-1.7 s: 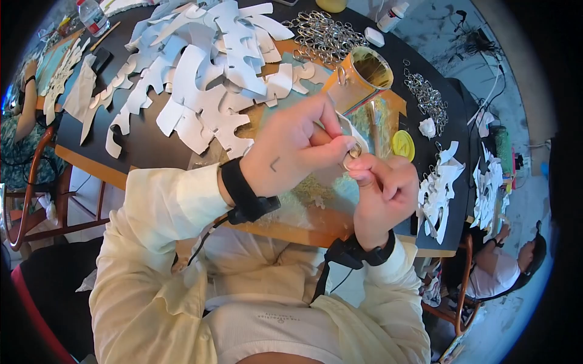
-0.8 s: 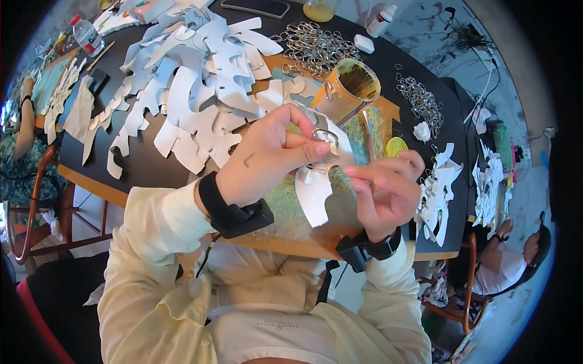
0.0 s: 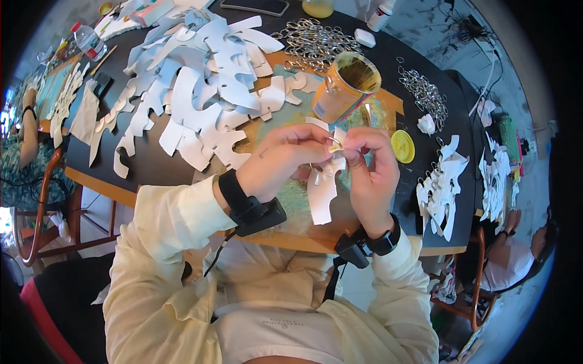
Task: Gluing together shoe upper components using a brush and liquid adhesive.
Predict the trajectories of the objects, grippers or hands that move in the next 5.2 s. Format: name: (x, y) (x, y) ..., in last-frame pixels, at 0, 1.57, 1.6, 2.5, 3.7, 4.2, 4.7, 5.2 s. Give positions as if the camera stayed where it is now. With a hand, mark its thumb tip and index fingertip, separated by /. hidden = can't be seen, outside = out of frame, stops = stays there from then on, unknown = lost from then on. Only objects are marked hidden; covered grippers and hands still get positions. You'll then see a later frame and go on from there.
white shoe upper piece with metal rings: (326, 168) (334, 157) (333, 157) (341, 147) (335, 160) (340, 147) (335, 149) (346, 144)
left hand: (330, 144)/(330, 139) (330, 147)/(337, 140) (330, 148)/(338, 141) (329, 143)/(335, 149) (338, 165)/(328, 161) (341, 170)/(333, 158) (336, 164)/(327, 159) (328, 146)/(327, 142)
right hand: (345, 150)/(350, 143) (343, 141)/(369, 125) (344, 139)/(377, 121) (338, 154)/(328, 149) (340, 146)/(335, 152) (340, 139)/(330, 146) (343, 138)/(329, 136) (352, 141)/(349, 127)

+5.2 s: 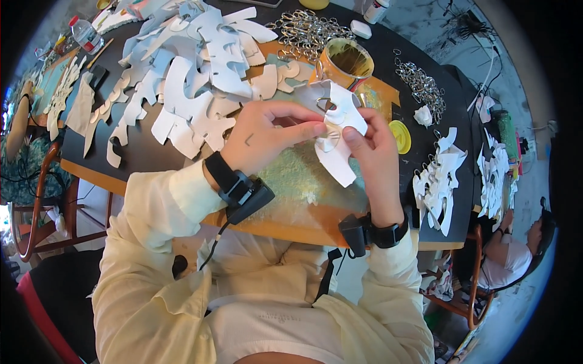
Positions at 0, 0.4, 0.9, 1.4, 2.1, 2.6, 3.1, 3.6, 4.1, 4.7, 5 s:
white shoe upper piece with metal rings: (338, 132) (332, 127) (336, 112) (335, 121) (337, 122) (339, 121) (336, 127) (329, 130) (337, 137) stops
left hand: (319, 133)/(319, 129) (317, 129)/(313, 125) (321, 140)/(320, 126) (319, 151)/(322, 142) (318, 150)/(326, 138) (319, 147)/(325, 139) (327, 151)/(326, 144) (317, 129)/(319, 130) (318, 148)/(320, 153) (317, 141)/(312, 147) (318, 144)/(315, 147)
right hand: (344, 128)/(342, 115) (339, 151)/(357, 129) (334, 147)/(335, 137) (336, 142)/(358, 134) (337, 151)/(341, 140) (338, 146)/(342, 140) (331, 142)/(364, 112) (345, 139)/(351, 116) (332, 154)/(316, 134) (310, 169)/(317, 171) (309, 168)/(309, 136)

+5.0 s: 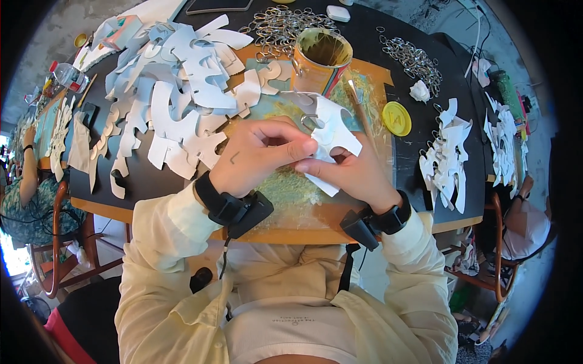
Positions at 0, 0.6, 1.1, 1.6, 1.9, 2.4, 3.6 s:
white shoe upper piece with metal rings: (329, 135) (323, 137) (314, 133) (312, 134) (322, 144) (327, 138) (325, 162)
wooden-handled glue brush: (362, 115) (362, 115) (362, 115) (362, 115) (362, 115) (372, 138) (506, 116)
left hand: (310, 144)/(309, 147) (314, 157)/(306, 162) (311, 153)/(297, 157) (310, 153)/(293, 153) (308, 128)/(307, 137) (313, 128)/(316, 131) (316, 174)/(317, 166)
right hand: (306, 171)/(301, 136) (301, 175)/(298, 148) (300, 180)/(295, 152) (309, 157)/(313, 137) (323, 131)/(322, 136) (375, 146)/(388, 144) (531, 119)/(524, 115)

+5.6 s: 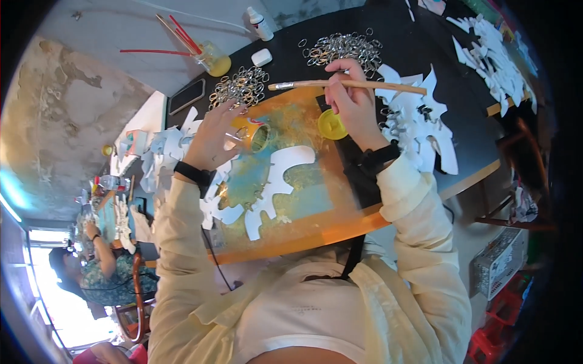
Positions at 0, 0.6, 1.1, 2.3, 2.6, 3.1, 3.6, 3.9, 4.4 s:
wooden-handled glue brush: (348, 85) (344, 97) (335, 112) (204, 57) (186, 84) (186, 83) (192, 96) (194, 61) (254, 49)
open orange and red glue can: (250, 136) (239, 130) (244, 134) (230, 128) stops
left hand: (236, 146)/(243, 108) (197, 148)/(198, 132) (240, 150)/(246, 113) (227, 144)/(207, 109) (175, 146)/(184, 124) (177, 153)/(192, 161) (160, 162)/(187, 153) (172, 152)/(191, 139) (191, 158)/(194, 147)
right hand: (330, 82)/(329, 72) (312, 103)/(317, 99) (301, 123)/(302, 117) (226, 79)/(224, 79) (209, 103)/(217, 96) (210, 98)/(215, 92) (217, 105)/(222, 102) (208, 60)/(216, 67) (264, 25)/(268, 38)

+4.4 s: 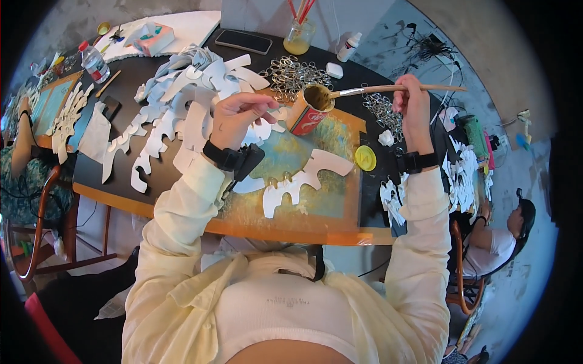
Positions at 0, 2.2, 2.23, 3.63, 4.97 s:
wooden-handled glue brush: (396, 88) (366, 196) (364, 196) (372, 178) (379, 176)
left hand: (263, 103)/(269, 96) (284, 186)/(279, 185) stops
right hand: (405, 79)/(398, 87) (362, 200)/(359, 193) (361, 199)/(358, 191) (371, 177)/(369, 173) (376, 175)/(373, 174)

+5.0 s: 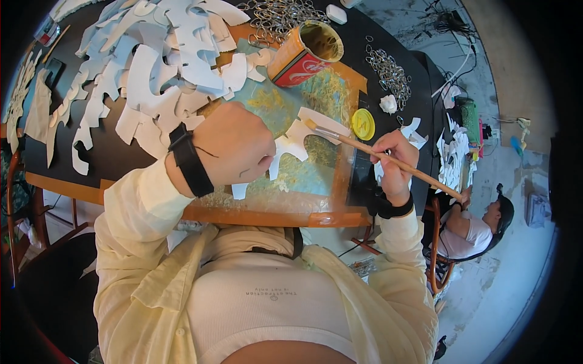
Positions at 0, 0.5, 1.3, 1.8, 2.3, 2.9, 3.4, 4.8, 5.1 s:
wooden-handled glue brush: (383, 157) (372, 166) (382, 153) (380, 143) (384, 152) (377, 149) (381, 152) (416, 135) (436, 146)
right hand: (381, 155)/(375, 151) (371, 173)/(367, 164) (395, 152)/(383, 147) (390, 148)/(381, 139) (388, 152)/(379, 148) (378, 148)/(372, 143) (380, 150)/(376, 146) (440, 153)/(428, 136) (448, 168)/(440, 138)

